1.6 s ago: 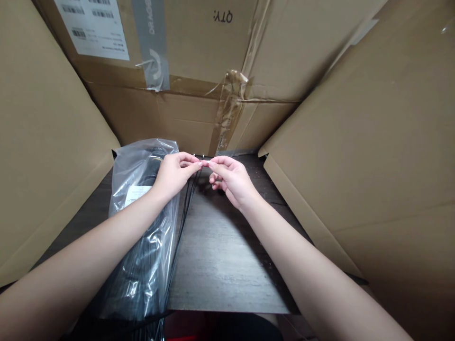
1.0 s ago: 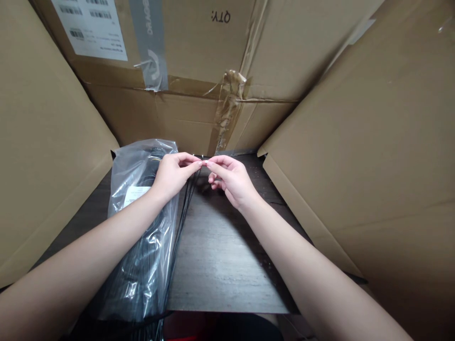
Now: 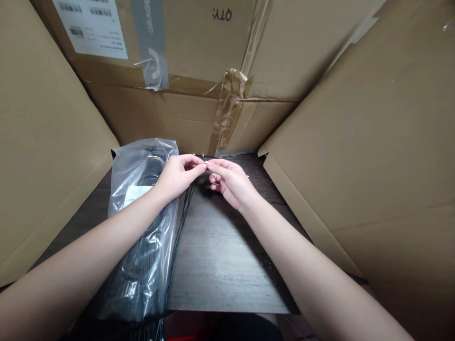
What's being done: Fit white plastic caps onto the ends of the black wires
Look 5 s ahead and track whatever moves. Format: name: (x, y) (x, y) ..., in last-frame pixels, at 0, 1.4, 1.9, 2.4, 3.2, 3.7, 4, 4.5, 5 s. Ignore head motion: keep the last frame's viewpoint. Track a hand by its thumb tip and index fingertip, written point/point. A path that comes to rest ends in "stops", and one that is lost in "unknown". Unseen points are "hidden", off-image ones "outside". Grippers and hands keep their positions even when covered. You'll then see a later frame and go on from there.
right hand: (205, 163)/(209, 164) (205, 168)/(207, 169) (199, 168)/(207, 171) (201, 164)/(208, 169) (205, 169)/(205, 164) (202, 172)/(196, 163) (201, 172)/(197, 165) (198, 172)/(197, 168) (203, 168)/(198, 169)

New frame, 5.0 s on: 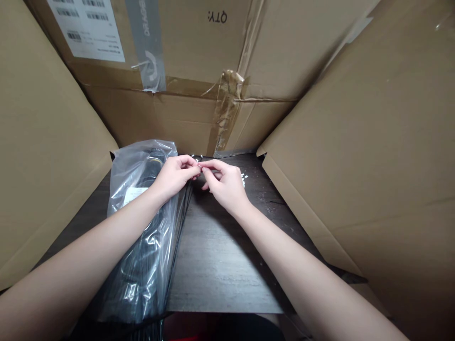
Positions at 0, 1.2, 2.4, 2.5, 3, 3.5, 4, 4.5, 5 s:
right hand: (201, 169)/(196, 170) (202, 163)/(207, 167) (202, 165)/(208, 168) (202, 165)/(208, 169) (200, 165)/(206, 170) stops

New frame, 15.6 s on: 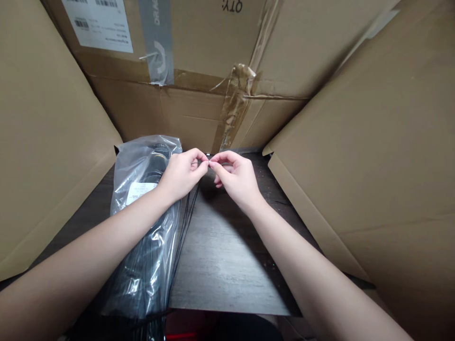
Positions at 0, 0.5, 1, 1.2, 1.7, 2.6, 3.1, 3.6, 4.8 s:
left hand: (208, 164)/(205, 169) (207, 164)/(206, 167) (209, 164)/(207, 168) (209, 164)/(208, 169) (210, 167)/(208, 172) (210, 166)/(207, 172) (212, 167)/(208, 172) (216, 170)/(210, 170) (217, 165)/(210, 169)

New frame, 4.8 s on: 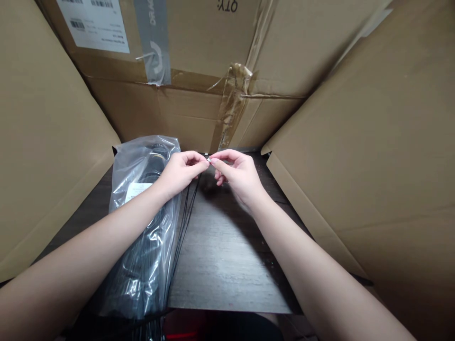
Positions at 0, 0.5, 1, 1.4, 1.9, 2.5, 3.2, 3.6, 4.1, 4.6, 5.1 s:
left hand: (215, 165)/(208, 169) (214, 166)/(209, 170) (214, 167)/(208, 171) (213, 165)/(208, 170) (210, 167)/(208, 165) (205, 167)/(204, 165) (202, 163)/(205, 164) (206, 165)/(204, 167) stops

